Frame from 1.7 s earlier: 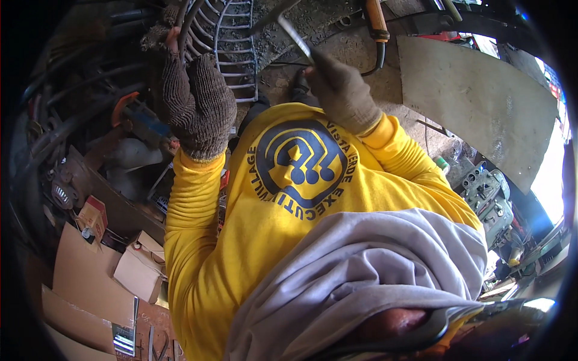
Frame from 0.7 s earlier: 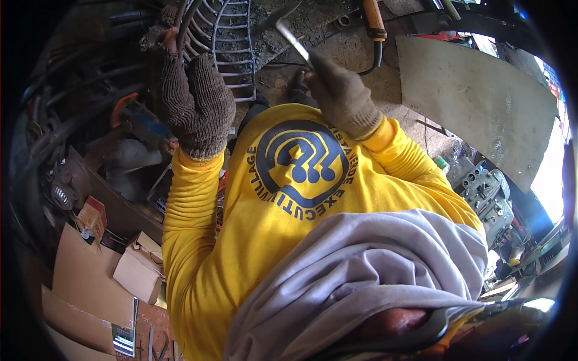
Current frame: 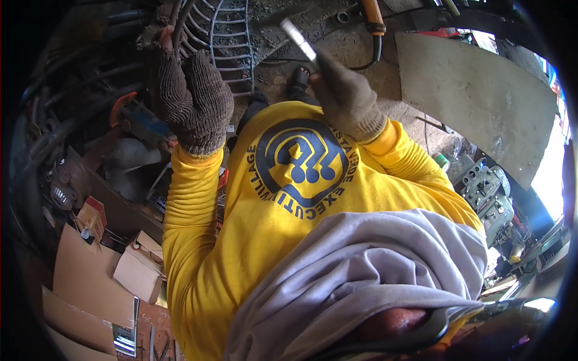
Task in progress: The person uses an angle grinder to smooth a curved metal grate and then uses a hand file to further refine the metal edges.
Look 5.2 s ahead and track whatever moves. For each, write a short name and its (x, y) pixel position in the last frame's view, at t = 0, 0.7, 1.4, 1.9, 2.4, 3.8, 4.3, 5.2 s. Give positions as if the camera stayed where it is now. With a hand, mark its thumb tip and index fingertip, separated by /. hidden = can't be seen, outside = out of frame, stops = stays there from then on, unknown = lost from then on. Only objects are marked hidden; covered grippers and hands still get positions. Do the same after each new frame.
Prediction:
curved metal wire grate: (219, 36) (219, 37) (224, 35) (207, 33) (209, 26) (201, 26) (205, 44) (201, 49)
metal chipping hammer: (297, 38) (292, 58) (298, 42) (294, 47) (294, 28) (308, 24) (360, 6) outside
left hand: (198, 54)/(170, 34) (197, 59)/(172, 39) (207, 52)/(188, 35) (180, 48)/(160, 57) (177, 63)/(172, 46) (176, 47)/(166, 48) (153, 60)/(140, 50) (170, 105)/(156, 84)
right hand: (314, 84)/(313, 51) (317, 92)/(315, 64) (319, 83)/(317, 61) (315, 85)/(313, 61) (311, 75)/(310, 46) (320, 70)/(321, 46) (347, 39)/(344, 22) (287, 18)/outside

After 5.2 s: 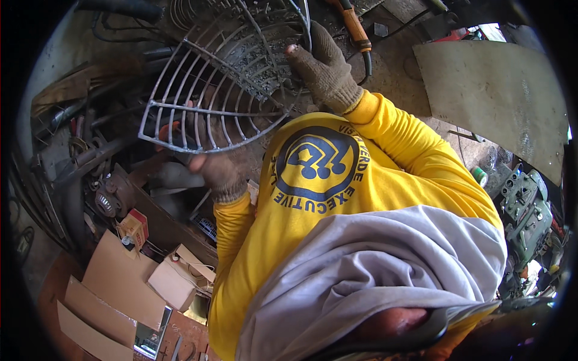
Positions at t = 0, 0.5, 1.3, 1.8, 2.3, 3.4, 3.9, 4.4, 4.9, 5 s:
curved metal wire grate: (226, 83) (217, 70) (222, 67) (228, 63) (225, 64) (221, 70) (230, 74) (222, 74) (209, 76) (210, 75)
metal chipping hammer: (306, 20) (333, 47) (294, 64) (285, 69) (304, 57) (300, 52) (289, 67) (296, 49) (279, 68) (277, 71)
left hand: (206, 127)/(195, 111) (181, 98)/(159, 79) (192, 66)/(182, 47) (192, 52)/(185, 30) (187, 47)/(188, 16) (207, 91)/(184, 69) (220, 101)/(192, 78) (209, 97)/(178, 81) (187, 81)/(160, 69) (186, 78)/(160, 65)
right hand: (284, 52)/(293, 26) (335, 80)/(336, 73) (311, 94)/(307, 71) (310, 89)/(303, 66) (314, 84)/(308, 57) (314, 88)/(312, 66) (308, 87)/(306, 64) (305, 85)/(303, 56) (302, 92)/(290, 66) (304, 93)/(293, 68)

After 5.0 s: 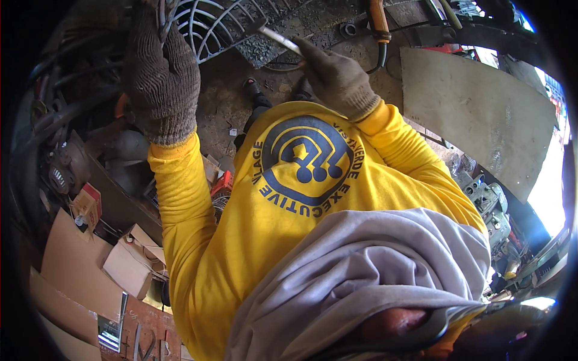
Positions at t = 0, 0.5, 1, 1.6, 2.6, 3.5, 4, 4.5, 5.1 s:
curved metal wire grate: (210, 23) (204, 29) (197, 29) (211, 27) (194, 36) (201, 33) (199, 34) (196, 35) (200, 31)
metal chipping hammer: (278, 38) (287, 36) (286, 36) (288, 27) (276, 34) (265, 44) (281, 32) (271, 41) (292, 23)
left hand: (178, 21)/(150, 0) (172, 6)/outside (164, 30)/(139, 15) (197, 55)/(170, 31) (161, 31)/(136, 19) (168, 29)/(150, 16) (169, 33)/(143, 22) (173, 45)/(140, 37) (192, 67)/(158, 56)
right hand: (303, 68)/(297, 39) (303, 64)/(296, 34) (309, 69)/(307, 41) (311, 62)/(308, 31) (297, 69)/(292, 36) (291, 70)/(284, 39) (298, 65)/(291, 33) (298, 69)/(294, 40) (313, 63)/(311, 40)

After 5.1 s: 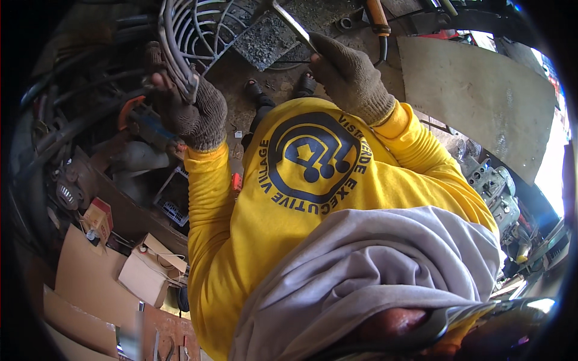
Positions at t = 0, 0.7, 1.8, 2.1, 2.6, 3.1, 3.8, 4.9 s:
metal chipping hammer: (292, 23) (278, 21) (282, 22) (281, 23) (283, 21) (274, 35) (280, 23) (278, 36)
left hand: (196, 74)/(160, 65) (200, 85)/(180, 72) (195, 83)/(180, 62) (196, 80)/(179, 59) (198, 81)/(179, 62) (212, 86)/(187, 69) (203, 75)/(183, 62) (196, 74)/(179, 55)
right hand: (316, 62)/(312, 39) (297, 64)/(296, 34) (300, 67)/(299, 36) (300, 67)/(299, 36) (303, 64)/(301, 31) (299, 72)/(295, 42) (300, 66)/(299, 34) (298, 72)/(293, 39)

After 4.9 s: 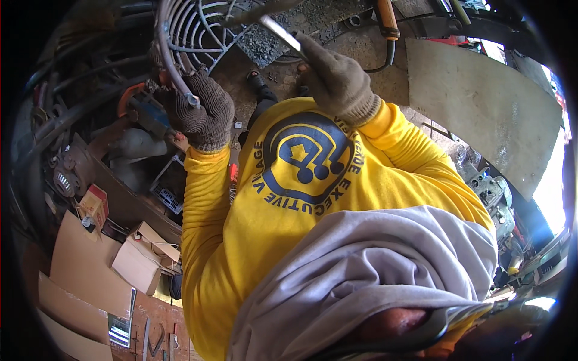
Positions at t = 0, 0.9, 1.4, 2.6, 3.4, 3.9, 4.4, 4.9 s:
curved metal wire grate: (197, 36) (194, 25) (195, 25) (207, 27) (208, 28) (214, 31) stops
metal chipping hammer: (281, 33) (282, 28) (284, 38) (285, 34) (310, 23) (298, 33) (294, 31) (299, 27)
left hand: (194, 69)/(177, 50) (176, 54)/(176, 30) (180, 48)/(172, 32) (163, 84)/(158, 50) (183, 65)/(172, 47) (225, 59)/(194, 45) (228, 67)/(200, 48) (217, 63)/(196, 46)
right hand: (299, 72)/(296, 38) (311, 57)/(300, 29) (314, 57)/(301, 31) (314, 61)/(306, 34) (321, 59)/(319, 33) (317, 70)/(313, 49) (312, 66)/(310, 39) (316, 66)/(313, 37)

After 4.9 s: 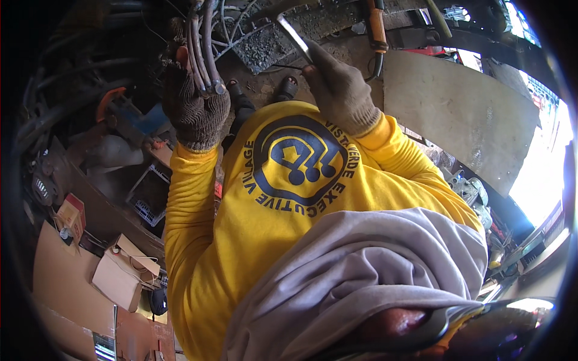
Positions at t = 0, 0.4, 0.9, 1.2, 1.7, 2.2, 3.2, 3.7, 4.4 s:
curved metal wire grate: (217, 32) (217, 32) (227, 23) (240, 23) (281, 20) (292, 27) (307, 27) (319, 19) (322, 20)
metal chipping hammer: (294, 36) (291, 40) (351, 18) (335, 36) (343, 38) (342, 36) (323, 41) (342, 29) (337, 35)
left hand: (212, 66)/(193, 46) (210, 64)/(191, 47) (207, 56)/(187, 34) (189, 25)/outside outside (255, 7)/outside (256, 14)/outside (254, 19)/outside (249, 26)/outside
right hand: (306, 75)/(306, 47) (302, 76)/(303, 45) (351, 57)/(356, 34) (339, 71)/(343, 50) (345, 74)/(351, 53) (338, 76)/(346, 48) (333, 75)/(336, 47) (340, 66)/(349, 37) (341, 71)/(350, 43)

